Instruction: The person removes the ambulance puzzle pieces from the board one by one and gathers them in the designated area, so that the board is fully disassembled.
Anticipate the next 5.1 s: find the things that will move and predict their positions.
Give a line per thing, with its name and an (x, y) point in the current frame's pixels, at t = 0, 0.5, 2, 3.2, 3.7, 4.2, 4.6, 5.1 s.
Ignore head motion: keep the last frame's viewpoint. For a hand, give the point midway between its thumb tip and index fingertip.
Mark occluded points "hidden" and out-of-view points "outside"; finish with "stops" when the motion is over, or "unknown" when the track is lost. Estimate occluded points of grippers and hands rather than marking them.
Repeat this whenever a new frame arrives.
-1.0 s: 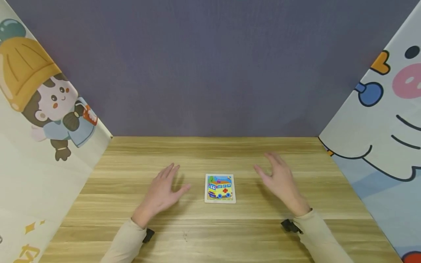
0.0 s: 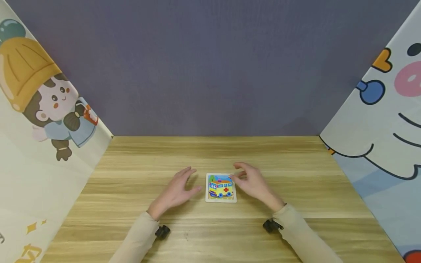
left hand: (199, 179) (208, 181) unknown
right hand: (234, 172) (222, 177) (212, 182) (212, 181) (212, 182) (212, 182) (214, 178) (215, 177)

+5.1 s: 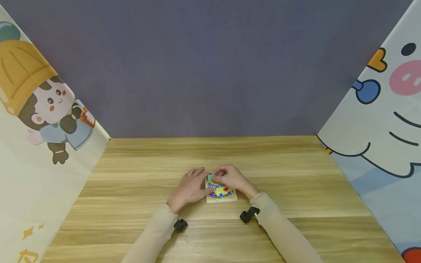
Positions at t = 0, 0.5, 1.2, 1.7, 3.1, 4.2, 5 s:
green tree puzzle piece: (211, 178) (212, 178) (218, 176) (229, 171) (249, 164) (249, 166) hidden
right hand: (213, 178) (214, 178) (221, 173) (234, 169) (253, 161) (253, 163) (233, 170)

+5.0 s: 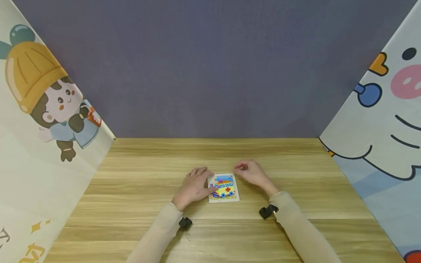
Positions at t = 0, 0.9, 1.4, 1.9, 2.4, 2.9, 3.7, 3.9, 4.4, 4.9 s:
blue puzzle piece with red siren: (223, 178) (221, 177) (221, 177) (221, 177) (222, 177) (221, 178) (223, 177) (225, 176) (234, 173) (245, 170)
right hand: (235, 171) (215, 181) (215, 182) (215, 182) (218, 178) (220, 178) (225, 176) (227, 176) (236, 172) (247, 169)

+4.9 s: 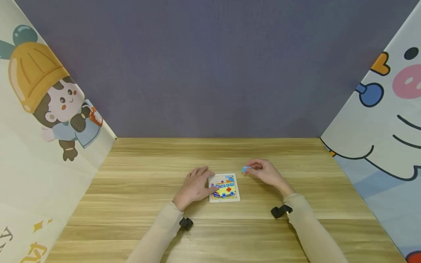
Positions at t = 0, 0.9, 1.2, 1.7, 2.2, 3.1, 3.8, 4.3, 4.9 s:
blue puzzle piece with red siren: (246, 169) (264, 166) stops
right hand: (248, 169) (267, 165) (268, 165) (266, 165) (265, 165) (266, 164) (252, 168) (237, 174) (227, 178)

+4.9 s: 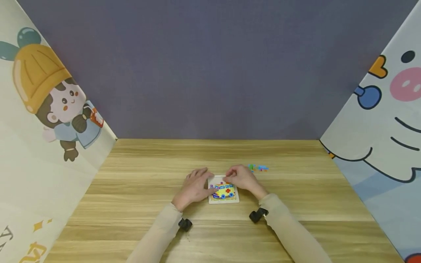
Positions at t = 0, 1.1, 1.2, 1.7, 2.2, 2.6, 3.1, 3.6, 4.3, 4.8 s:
blue and orange corner puzzle piece: hidden (230, 180) (230, 180) (230, 179) (230, 177) (233, 177) (241, 174) (251, 172) (260, 169) (269, 166)
right hand: (227, 179) (228, 183) (228, 183) (227, 181) (229, 180) (231, 180) (240, 176) (251, 173) (260, 171) (270, 167)

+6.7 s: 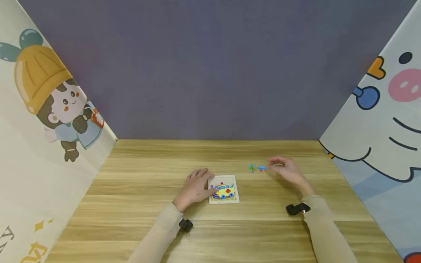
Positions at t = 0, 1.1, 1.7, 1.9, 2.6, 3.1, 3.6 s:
right hand: (271, 164) (237, 179) (223, 185) (218, 187) (214, 192) stops

